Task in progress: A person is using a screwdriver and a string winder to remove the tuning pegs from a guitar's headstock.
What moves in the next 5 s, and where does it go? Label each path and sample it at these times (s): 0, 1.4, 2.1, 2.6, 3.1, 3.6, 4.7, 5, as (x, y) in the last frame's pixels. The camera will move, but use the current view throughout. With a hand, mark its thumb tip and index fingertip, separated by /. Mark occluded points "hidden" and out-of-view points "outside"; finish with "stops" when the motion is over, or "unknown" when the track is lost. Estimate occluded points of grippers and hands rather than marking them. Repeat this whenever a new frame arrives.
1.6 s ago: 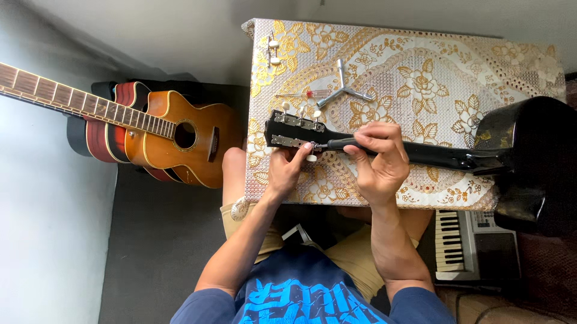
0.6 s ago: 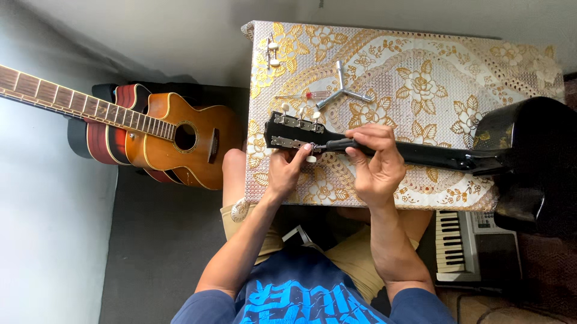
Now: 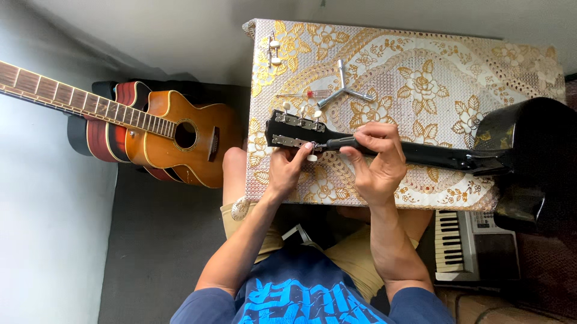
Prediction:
right hand: (341, 147)/(355, 136) (347, 143)/(357, 136) stops

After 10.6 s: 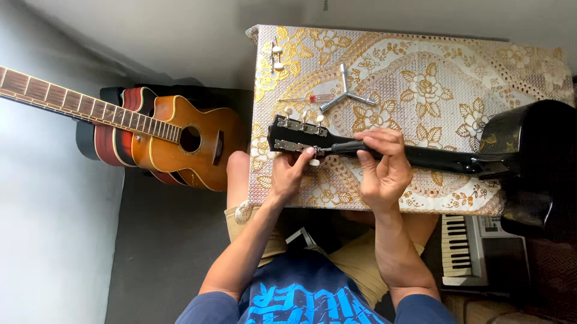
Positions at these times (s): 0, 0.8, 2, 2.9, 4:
black-handled screwdriver: (346, 147) (349, 150) (386, 128) stops
small metal tuner gear: (316, 149) (316, 149) (319, 152) (330, 141) (327, 179)
left hand: (318, 145)/(314, 161) (320, 152)/(316, 161) (316, 150)/(311, 165) (306, 180)/(307, 172) (324, 187)/(324, 173)
right hand: (358, 148)/(363, 141) (358, 150)/(362, 145) (324, 158)/(324, 157) (331, 145)/(333, 143) (329, 183)/(333, 178)

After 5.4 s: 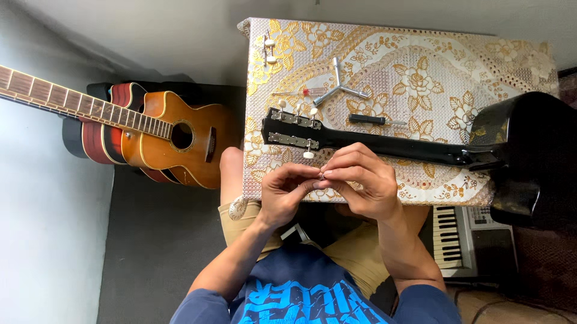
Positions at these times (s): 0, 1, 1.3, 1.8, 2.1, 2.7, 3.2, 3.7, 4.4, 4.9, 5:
black-handled screwdriver: (376, 120) (366, 116) (393, 95) (373, 136) (370, 138) (367, 140) (364, 149) (356, 162) (365, 152) stops
small metal tuner gear: (321, 176) (318, 174) (318, 170) (320, 171) (321, 172) (323, 173) (324, 173) (321, 167) (319, 167) (314, 163) (313, 159)
left hand: (321, 183)/(317, 169) (318, 182)/(315, 167) (317, 179)/(314, 165) (319, 179)/(318, 167) (319, 179)/(318, 167) (320, 182)/(319, 170) (322, 181)/(321, 170) (318, 175)/(319, 166) (317, 173)/(318, 164) (313, 168)/(312, 160) (309, 165)/(309, 157)
right hand: (319, 180)/(323, 176) (363, 120)/(363, 107) (377, 102)/(379, 93) (394, 130)/(398, 111) (389, 136)/(391, 114) (385, 137)/(387, 115) (379, 150)/(384, 127) (368, 177)/(385, 161) (389, 154)/(395, 139) (385, 139)/(372, 126) (382, 148)/(367, 127)

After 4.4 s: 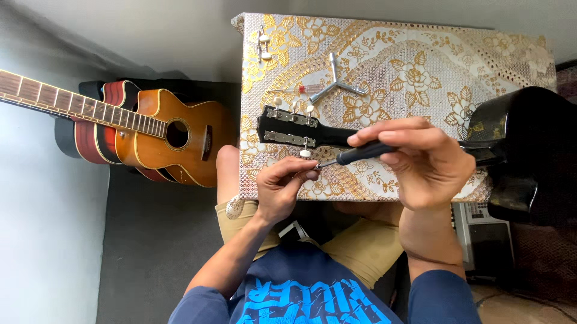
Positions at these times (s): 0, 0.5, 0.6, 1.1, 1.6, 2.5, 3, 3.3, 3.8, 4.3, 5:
small metal tuner gear: (316, 167) (311, 163) (310, 159) (310, 157) (309, 158) (306, 155) (306, 153) stops
left hand: (315, 173)/(315, 164) (310, 168)/(309, 160) (306, 165)/(306, 157) (300, 158)/(308, 156) (298, 156)/(307, 158) (292, 152)/(305, 157) (291, 150)/(306, 156) (292, 150)/(306, 157) (293, 150)/(304, 158) (292, 147)/(306, 154) (300, 147)/(310, 146)
right hand: (387, 156)/(393, 140) (383, 140)/(369, 126) (380, 150)/(364, 127) (376, 156)/(372, 137) (375, 151)/(377, 142) (372, 152)/(374, 141) (367, 163)/(371, 138) (370, 162)/(371, 140) (372, 163)/(374, 147) (364, 159)/(365, 148) (363, 165)/(356, 153)

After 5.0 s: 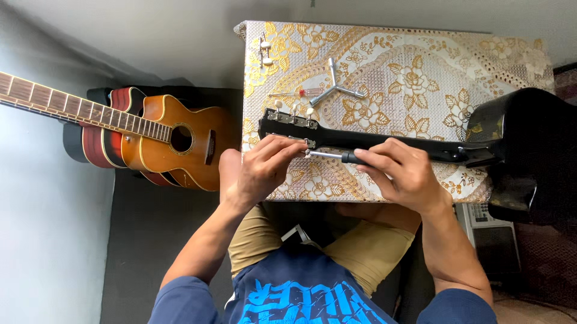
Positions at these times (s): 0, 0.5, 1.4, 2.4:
black-handled screwdriver: (353, 157) (349, 165) (311, 176) (359, 143)
small metal tuner gear: (307, 152) (305, 155) (248, 124) (255, 86)
tuning peg with white knob: hidden hidden (304, 152) (338, 134)
left hand: (299, 149)/(308, 148) (293, 152)/(306, 154) (250, 130)/(249, 126) (260, 88)/(256, 86)
right hand: (360, 166)/(353, 154) (355, 165)/(347, 160) (307, 162)/(300, 155) (335, 141)/(331, 135)

